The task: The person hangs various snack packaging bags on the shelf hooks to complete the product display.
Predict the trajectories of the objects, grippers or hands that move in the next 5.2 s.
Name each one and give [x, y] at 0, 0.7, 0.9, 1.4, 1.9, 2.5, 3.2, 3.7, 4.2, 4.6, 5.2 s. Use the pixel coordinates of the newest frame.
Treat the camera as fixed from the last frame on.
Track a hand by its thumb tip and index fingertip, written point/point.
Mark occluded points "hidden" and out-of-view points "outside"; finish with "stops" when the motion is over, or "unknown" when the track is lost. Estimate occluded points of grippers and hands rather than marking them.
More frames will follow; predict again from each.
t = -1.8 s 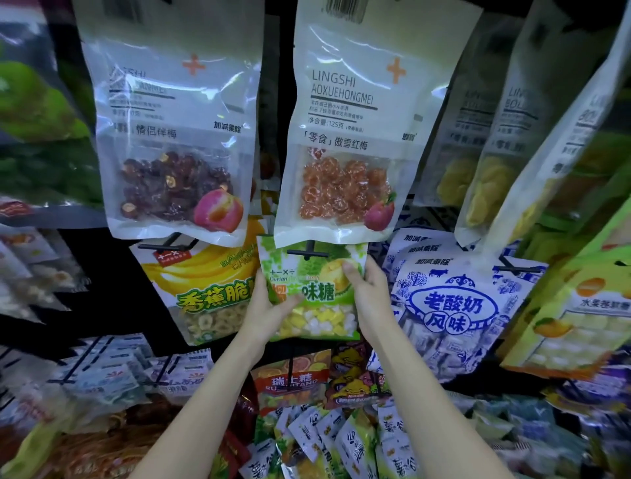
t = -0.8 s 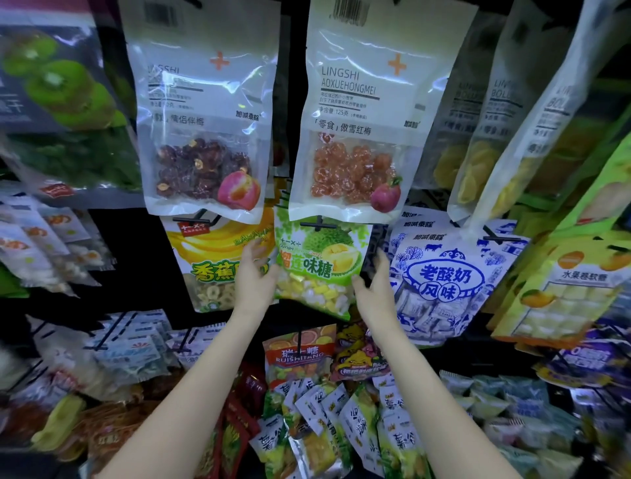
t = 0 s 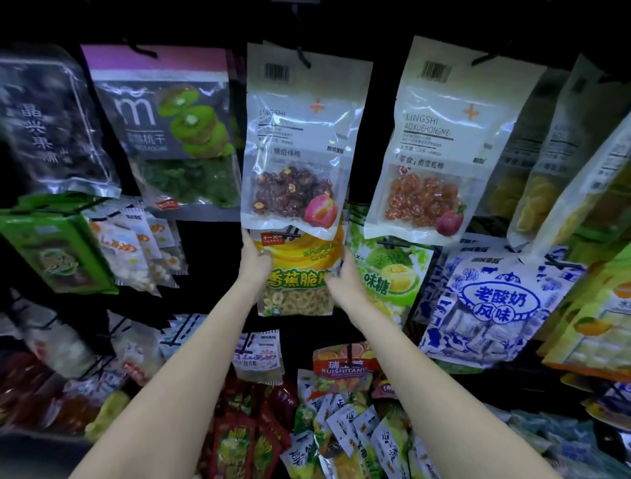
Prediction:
white bag of dark dried plums: [301, 140] [301, 140] [301, 140] [301, 140] [301, 140] [301, 140] [309, 144] [307, 143] [308, 143] [308, 150] [308, 152]
left hand: [266, 251]/[244, 221] [375, 217]/[369, 173] [375, 226]/[364, 204] [362, 219]/[359, 205] [368, 219]/[358, 203] [310, 197]/[312, 162] [286, 215]/[250, 163] [277, 218]/[243, 168] [265, 193]/[232, 159] [280, 127]/[242, 93] [255, 81]/[257, 79]
right hand: [323, 273]/[338, 242] [417, 239]/[452, 196] [430, 261]/[449, 227] [439, 243]/[432, 240] [438, 199]/[481, 157] [385, 194]/[404, 142] [346, 220]/[344, 146] [341, 220]/[351, 154] [330, 197]/[360, 147] [331, 110]/[380, 86] [358, 104]/[365, 79]

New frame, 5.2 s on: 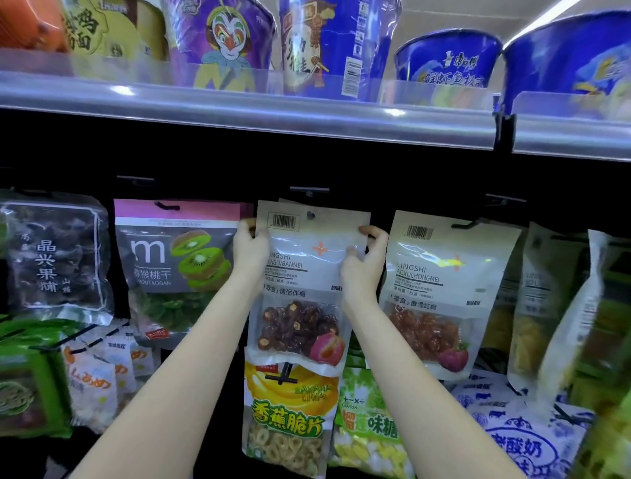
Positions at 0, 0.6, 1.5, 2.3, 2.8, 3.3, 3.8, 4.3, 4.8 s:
white bag of dried pineapple: [574, 321] [574, 321] [574, 321] [574, 321] [574, 321] [574, 321] [570, 303] [578, 305] [587, 304]
left hand: [262, 225]/[264, 222] [273, 228]/[274, 221] [278, 250]/[249, 225] [283, 335]/[253, 288] [270, 328]/[265, 296] [530, 342]/[518, 311] [523, 313]/[502, 308] [570, 322]/[500, 320] [577, 363]/[518, 336]
right hand: [353, 249]/[359, 231] [355, 251]/[362, 229] [349, 257]/[363, 229] [337, 343]/[349, 290] [379, 350]/[386, 294] [613, 341]/[630, 308] [588, 369]/[606, 321] [604, 378]/[609, 330] [590, 365]/[606, 322]

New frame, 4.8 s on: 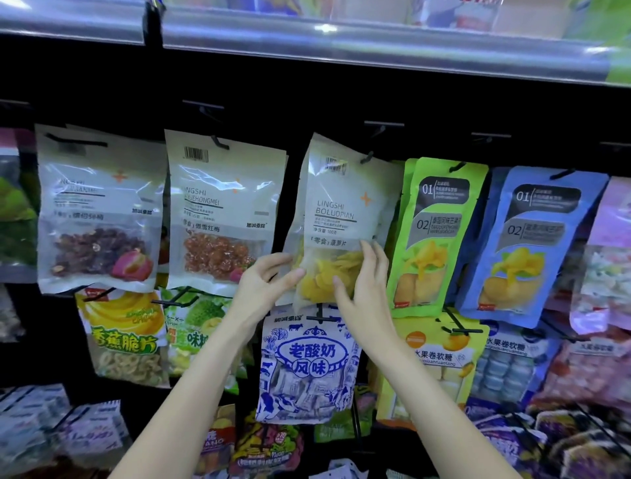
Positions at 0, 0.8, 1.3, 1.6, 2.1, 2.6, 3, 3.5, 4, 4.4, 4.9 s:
white bag of dried pineapple: [343, 219] [343, 224] [344, 221] [343, 221] [345, 225] [343, 240] stops
blue fruit roll candy bag: [508, 365] [508, 365] [508, 365] [508, 365] [508, 365] [508, 365] [508, 365] [508, 365] [499, 351] [512, 356] [530, 374]
left hand: [309, 269]/[293, 253] [306, 249]/[304, 256] [292, 262]/[298, 276] [288, 272]/[292, 269] [284, 266]/[285, 263] [285, 279]/[275, 248] [378, 374]/[384, 346] [524, 402]/[491, 362] [489, 340]/[451, 330] [511, 345]/[465, 328] [524, 375]/[487, 346]
right hand: [334, 272]/[359, 235] [339, 266]/[375, 237] [332, 276]/[363, 242] [327, 280]/[355, 245] [342, 283]/[365, 244] [371, 304]/[388, 264] [502, 381]/[512, 349] [539, 371]/[550, 351] [534, 361]/[534, 340] [533, 357]/[530, 327] [551, 375]/[566, 341]

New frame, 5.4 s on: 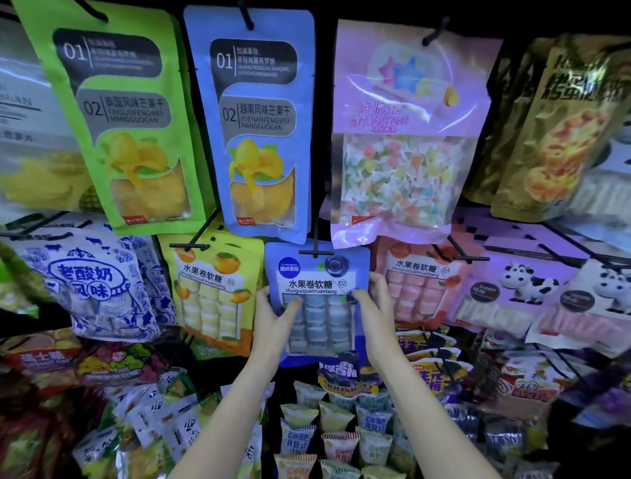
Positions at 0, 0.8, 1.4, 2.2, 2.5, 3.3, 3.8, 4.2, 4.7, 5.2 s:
blue fruit roll candy bag: [317, 301] [318, 288] [309, 293] stops
pink fruit roll candy bag: [419, 281] [419, 281] [419, 281] [418, 285] [425, 293] [421, 303] [422, 291] [419, 290] [424, 296] [424, 296]
left hand: [299, 297]/[282, 287] [300, 308]/[285, 287] [303, 321]/[300, 296] [427, 267]/[379, 242] [449, 283]/[404, 247] [421, 291]/[393, 268] [420, 287]/[390, 244] [416, 290]/[375, 249] [407, 309]/[377, 277] [526, 309]/[491, 266]
right hand: [351, 292]/[353, 277] [349, 271]/[347, 262] [402, 314]/[415, 288] [445, 269]/[466, 238] [449, 286]/[470, 249] [459, 285]/[476, 248] [467, 260]/[463, 243] [464, 253]/[458, 234] [488, 281]/[501, 250] [569, 291]/[597, 265]

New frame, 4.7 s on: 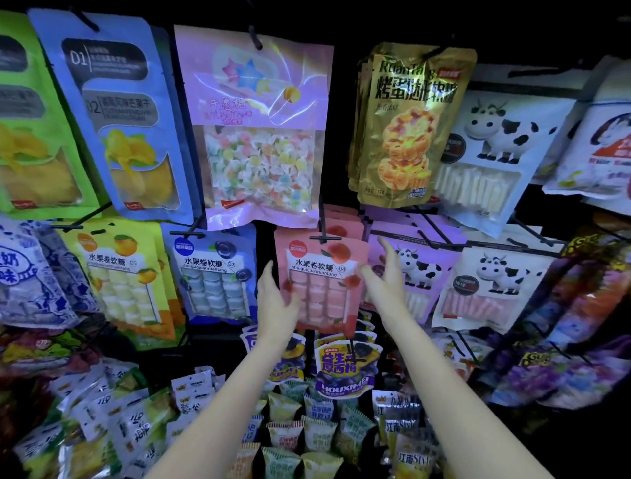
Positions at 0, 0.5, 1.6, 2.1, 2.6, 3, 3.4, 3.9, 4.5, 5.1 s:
purple cow candy bag: [414, 277] [407, 273] [412, 294] [411, 288] stops
white cow candy bag: [488, 284] [488, 284] [488, 284] [488, 284] [477, 283] [478, 299] [471, 285] [490, 288] [493, 279] [488, 282]
strawberry jelly pouch: [596, 301] [596, 301] [596, 301] [596, 301] [596, 301] [596, 301] [596, 301] [596, 301] [596, 301] [588, 291]
left hand: [295, 290]/[271, 261] [401, 288]/[375, 251] [404, 272]/[366, 241] [398, 297]/[385, 277] [496, 286]/[466, 254] [494, 286]/[473, 264] [500, 271]/[460, 250] [529, 256]/[519, 230] [536, 273]/[534, 258] outside/[620, 244]
right hand: [361, 262]/[378, 235] [436, 271]/[466, 249] [452, 273]/[448, 251] [484, 292]/[482, 272] [534, 260]/[534, 251] [546, 265]/[534, 256] [536, 269]/[529, 268] [549, 240]/[532, 242] [572, 242]/[556, 233] outside

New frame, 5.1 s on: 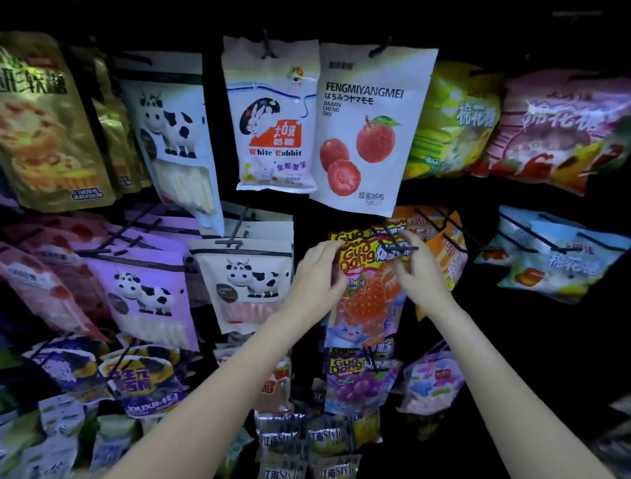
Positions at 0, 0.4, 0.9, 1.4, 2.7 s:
strawberry jelly pouch: [367, 291] [370, 292] [366, 289] [369, 280] [382, 276]
orange jelly pouch: [446, 255] [446, 255] [446, 255] [446, 255] [436, 263]
left hand: [341, 268]/[342, 240] [371, 248]/[366, 229] unknown
right hand: [395, 259]/[398, 233] [402, 232]/[391, 229] [382, 250]/[379, 240] [394, 250]/[390, 222] [470, 260]/[459, 221]

